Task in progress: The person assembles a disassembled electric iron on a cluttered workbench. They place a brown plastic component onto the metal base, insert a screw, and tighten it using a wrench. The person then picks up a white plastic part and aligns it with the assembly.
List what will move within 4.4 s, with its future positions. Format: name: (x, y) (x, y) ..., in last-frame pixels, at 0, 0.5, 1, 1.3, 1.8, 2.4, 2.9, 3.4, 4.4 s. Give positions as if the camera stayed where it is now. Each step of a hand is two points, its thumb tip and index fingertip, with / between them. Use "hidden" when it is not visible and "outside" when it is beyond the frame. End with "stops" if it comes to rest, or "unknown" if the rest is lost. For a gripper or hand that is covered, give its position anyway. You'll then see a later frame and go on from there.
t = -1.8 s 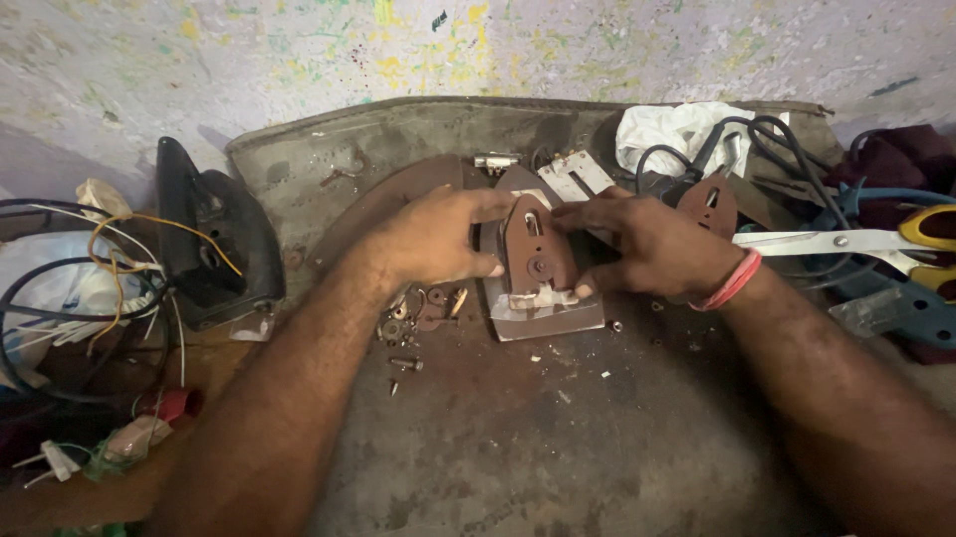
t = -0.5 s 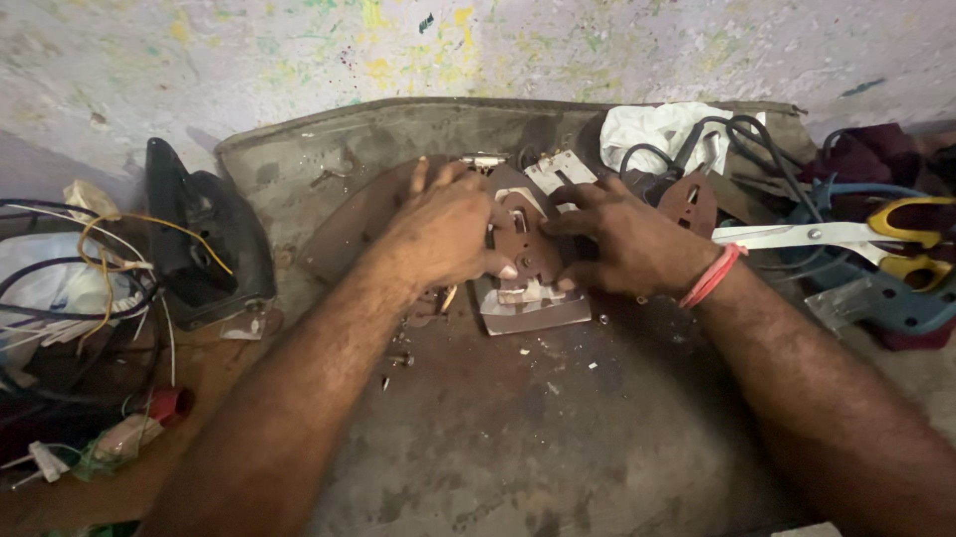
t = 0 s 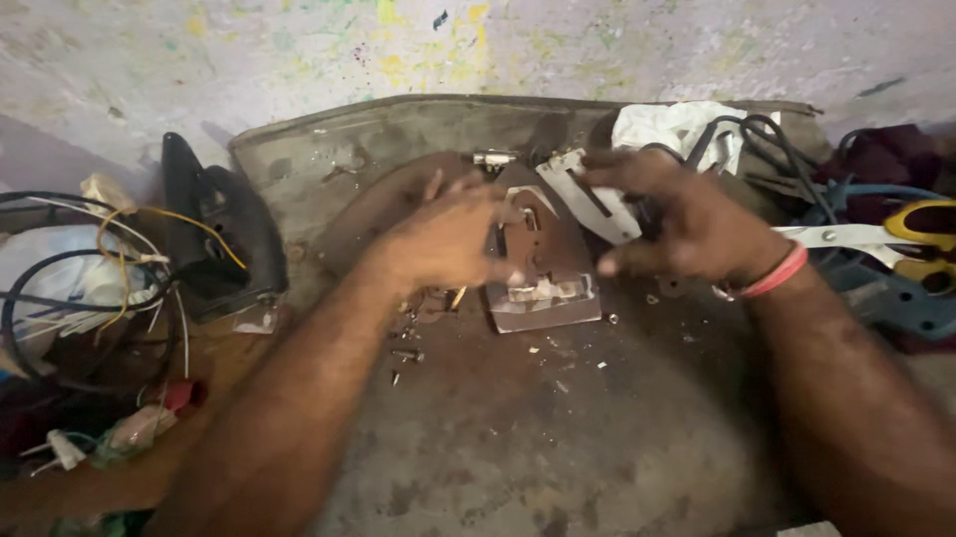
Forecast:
left hand: (519, 287)/(523, 215) (510, 324)/(513, 199) (514, 313)/(524, 196) (516, 284)/(532, 196) (499, 315)/(494, 267) (500, 308)/(495, 253) (517, 371)/(509, 324) (514, 358)/(506, 308) (510, 349)/(511, 298)
right hand: (594, 278)/(568, 183) (595, 305)/(554, 211) (587, 296)/(549, 208) (594, 274)/(577, 212) (584, 305)/(610, 279) (582, 297)/(611, 283) (619, 338)/(591, 302) (624, 346)/(592, 300) (621, 322)/(587, 291)

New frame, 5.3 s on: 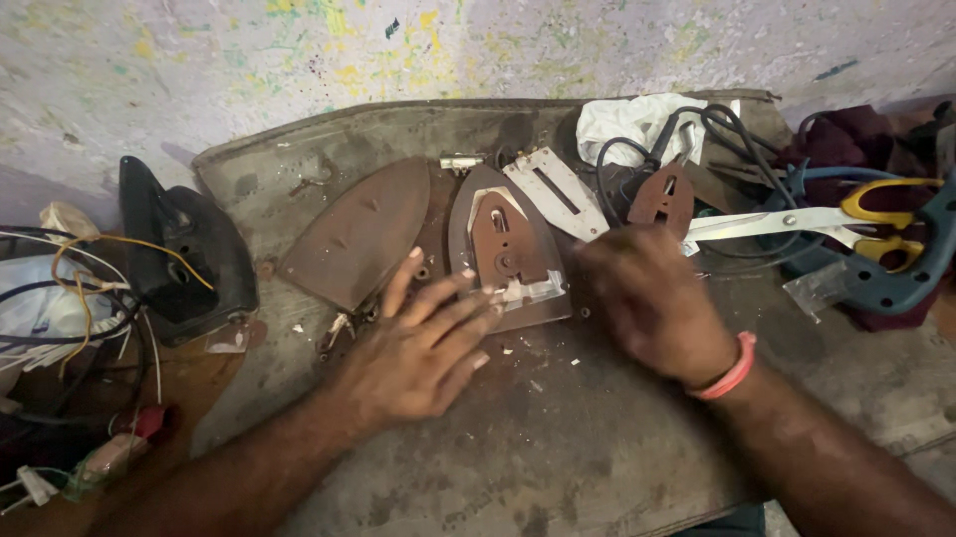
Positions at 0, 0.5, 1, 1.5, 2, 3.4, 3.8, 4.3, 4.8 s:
rusty round washer: hidden (647, 275) (647, 270) (645, 271) (507, 192) (498, 208) stops
left hand: (486, 360)/(493, 312) (452, 185)/(448, 128) (449, 198)/(454, 154) (451, 203)/(459, 169) (450, 201)/(462, 169) (455, 215)/(474, 188) (458, 230)/(481, 196) (441, 212)/(465, 178) (438, 213)/(463, 181)
right hand: (609, 286)/(587, 254) (663, 238)/(665, 223) (648, 287)/(640, 269) (653, 281)/(647, 270) (515, 193)/(511, 188) (508, 201)/(509, 188) (509, 217)/(502, 196) (636, 230)/(631, 212) (579, 253)/(596, 240)

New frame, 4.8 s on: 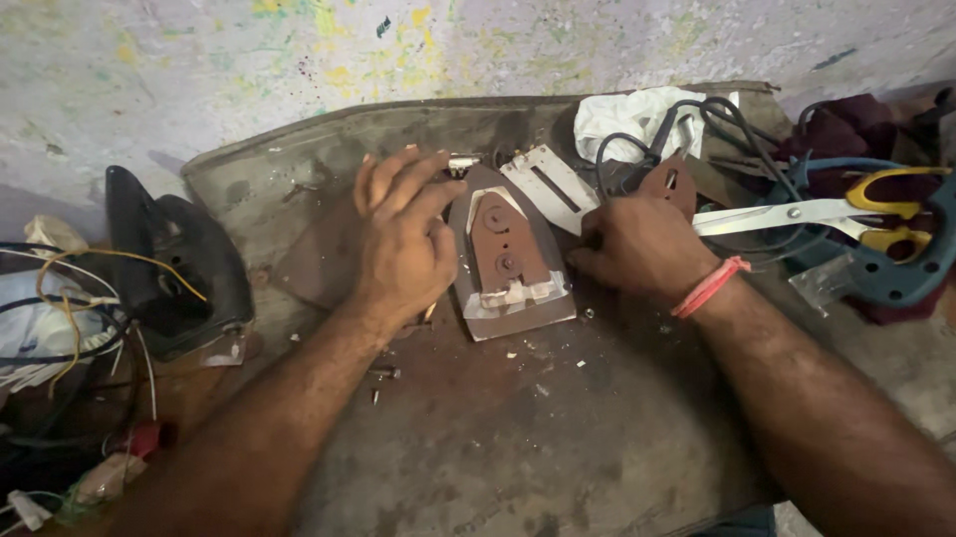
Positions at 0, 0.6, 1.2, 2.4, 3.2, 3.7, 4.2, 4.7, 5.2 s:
small metal nut: (580, 254) (524, 197) (493, 215) (486, 218) (486, 216) (489, 217) stops
left hand: (435, 224)/(459, 191) (439, 223)/(465, 191) (441, 223)/(467, 187) (444, 220)/(469, 185) (444, 222)/(469, 187) (445, 223)/(467, 189) (458, 232)/(467, 199) (463, 240)/(470, 222) (463, 247)/(475, 218)
right hand: (576, 259)/(593, 246) (527, 204)/(515, 191) (499, 224)/(489, 219) (485, 223)/(490, 208) (484, 223)/(494, 203) (491, 224)/(493, 208) (493, 221)/(491, 202) (518, 184)/(518, 152) (636, 213)/(623, 216)

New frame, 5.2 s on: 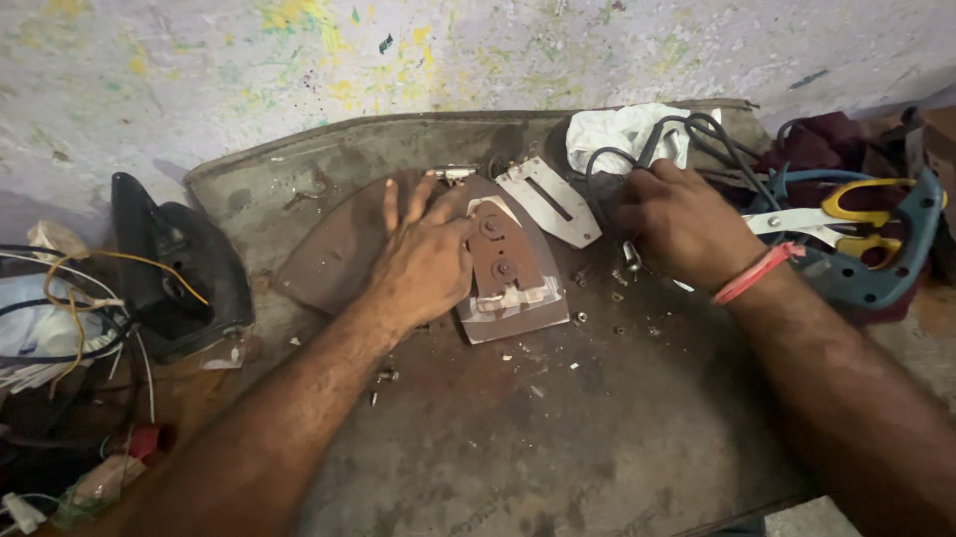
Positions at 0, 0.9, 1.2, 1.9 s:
steel wrench: (630, 251) (603, 174) (577, 189) (569, 165)
left hand: (463, 255)/(474, 227) (456, 256)/(470, 226) (460, 255)/(469, 232) (499, 290)/(471, 229)
right hand: (632, 222)/(619, 225) (530, 176)/(509, 176) (513, 208)/(499, 183) (512, 208)/(506, 206)

